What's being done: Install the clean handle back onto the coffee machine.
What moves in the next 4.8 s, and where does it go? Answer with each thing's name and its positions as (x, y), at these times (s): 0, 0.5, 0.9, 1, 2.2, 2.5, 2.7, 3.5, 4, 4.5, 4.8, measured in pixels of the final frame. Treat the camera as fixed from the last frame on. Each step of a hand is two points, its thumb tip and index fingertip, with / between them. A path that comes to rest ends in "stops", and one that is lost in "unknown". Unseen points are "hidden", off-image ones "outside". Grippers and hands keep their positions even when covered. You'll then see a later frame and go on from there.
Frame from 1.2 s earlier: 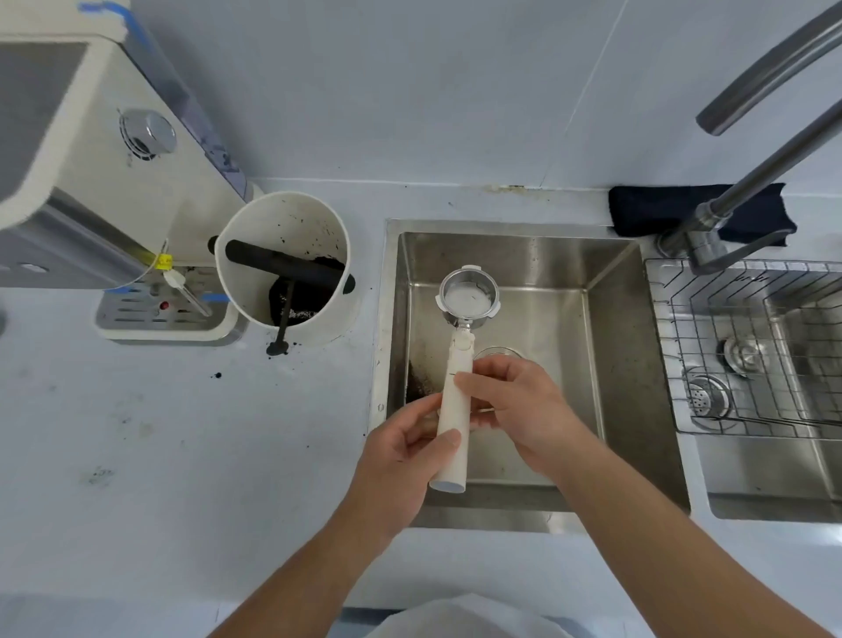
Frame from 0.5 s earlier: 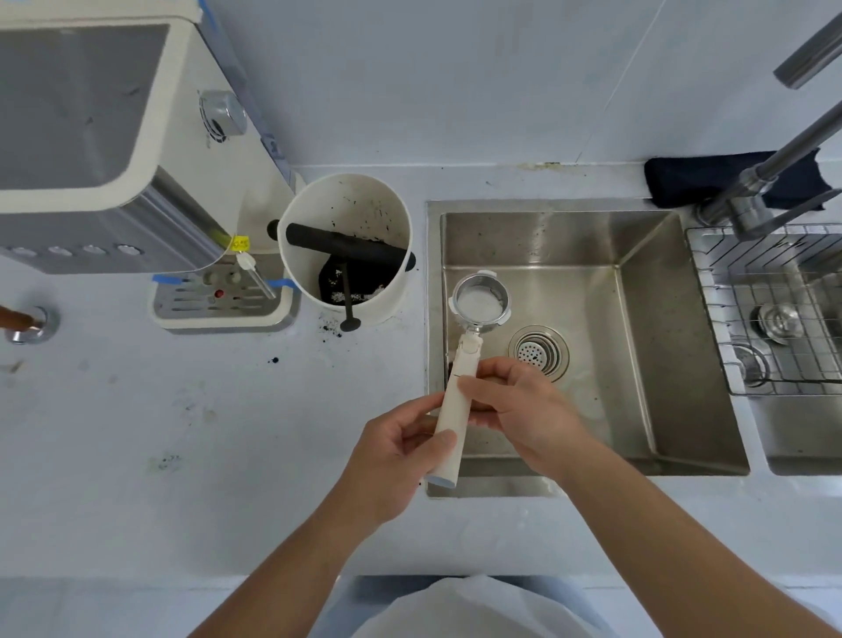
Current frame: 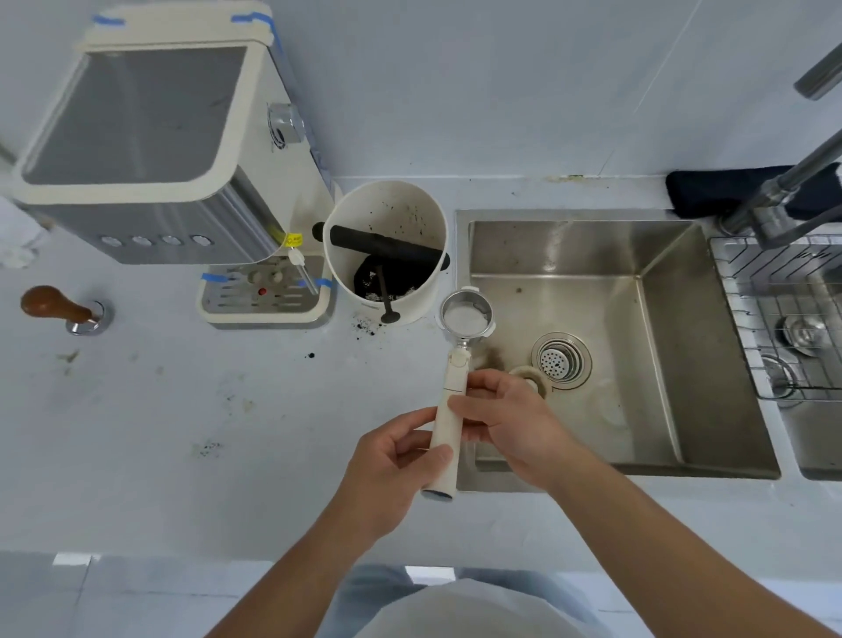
portafilter with cream handle: (454, 391) (346, 433) (278, 430) (264, 425) (206, 333) (207, 320) (200, 308) (175, 286) (166, 274) (162, 274) (155, 274)
left hand: (445, 453)/(447, 413) (332, 496)/(342, 453) (262, 491)/(270, 451) (248, 482)/(255, 443) (125, 147)/(151, 107) (143, 147)/(166, 96) (149, 151)/(170, 97) (131, 149)/(161, 96) (133, 147)/(163, 96) (128, 148)/(165, 97) (139, 146)/(165, 96)
right hand: (447, 402)/(446, 386) (344, 443)/(349, 429) (279, 441)/(283, 428) (266, 434)/(271, 421) (202, 351)/(203, 333) (201, 335)/(202, 314) (193, 328)/(192, 305) (154, 303)/(168, 287) (140, 279)/(167, 267) (127, 278)/(158, 267) (124, 275)/(157, 267)

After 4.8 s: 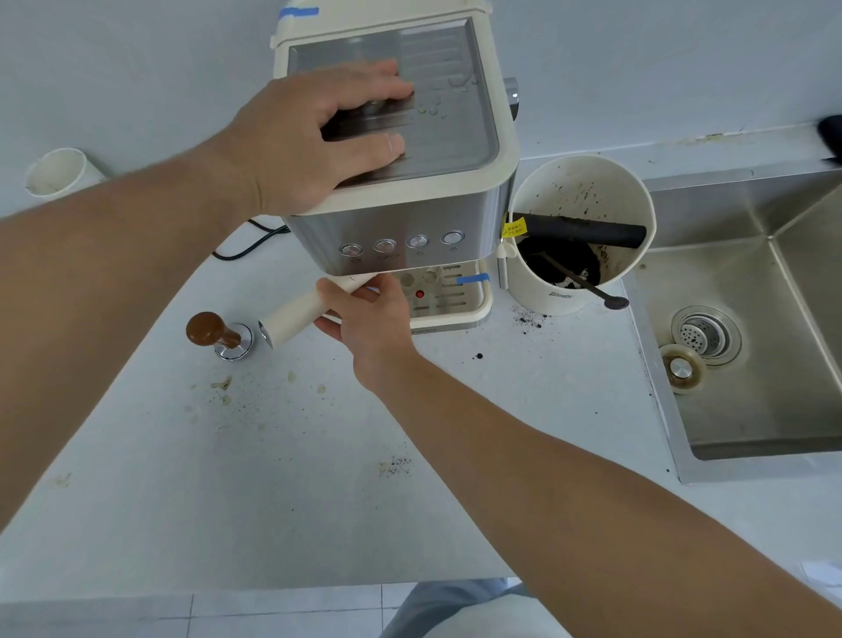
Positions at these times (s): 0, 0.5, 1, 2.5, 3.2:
portafilter with cream handle: (345, 284) (349, 284) (327, 271) (410, 297) (409, 291)
left hand: (396, 137)/(412, 77) (396, 137)/(412, 78) (394, 136)/(411, 80) (404, 150)/(411, 82) (383, 169)/(394, 120)
right hand: (320, 288)/(339, 277) (321, 286)/(348, 272) (300, 270)/(337, 249) (380, 335)/(383, 289) (450, 291)/(438, 289)

